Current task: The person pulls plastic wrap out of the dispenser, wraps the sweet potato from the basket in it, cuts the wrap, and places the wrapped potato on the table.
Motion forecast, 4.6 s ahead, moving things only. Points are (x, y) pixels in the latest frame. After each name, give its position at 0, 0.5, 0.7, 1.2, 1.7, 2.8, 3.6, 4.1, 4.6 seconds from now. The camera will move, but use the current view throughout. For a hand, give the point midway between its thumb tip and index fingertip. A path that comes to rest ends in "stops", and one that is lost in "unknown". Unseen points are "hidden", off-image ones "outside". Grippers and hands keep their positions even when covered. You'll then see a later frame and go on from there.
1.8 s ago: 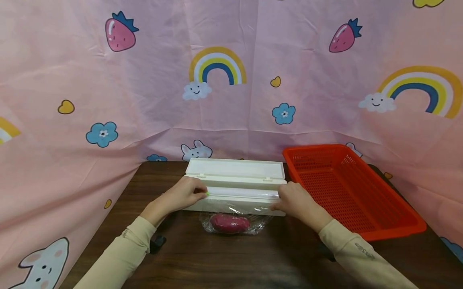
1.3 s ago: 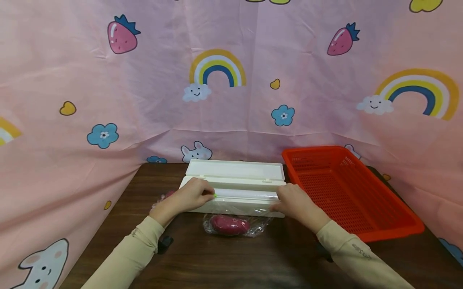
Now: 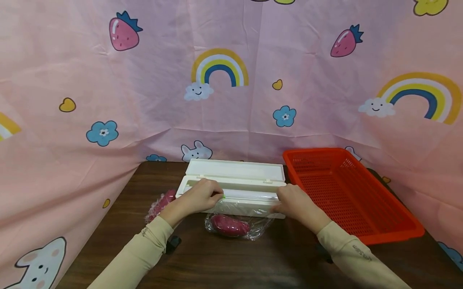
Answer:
green slide cutter tab: (222, 195) (225, 195) (229, 195) (232, 196) (234, 196) (236, 197) (249, 197) (252, 198) (256, 198)
left hand: (216, 197) (220, 197) (222, 197) (225, 198) (228, 198) (228, 200) (241, 201) (245, 201) (249, 201)

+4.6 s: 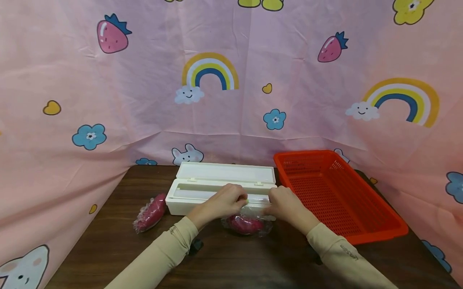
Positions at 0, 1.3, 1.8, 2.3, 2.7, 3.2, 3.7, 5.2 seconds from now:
purple sweet potato in plastic wrap: (246, 224) (246, 224) (246, 224) (246, 224) (246, 224) (253, 233) (250, 238) (240, 252)
green slide cutter tab: (247, 201) (255, 201) hidden hidden hidden (272, 204) stops
left hand: (239, 203) (247, 203) (259, 205) (263, 205) (261, 201) (238, 211) (234, 221) (226, 241)
right hand: (259, 209) (259, 208) (258, 205) (259, 204) (260, 204) (259, 204) (249, 223) (236, 242)

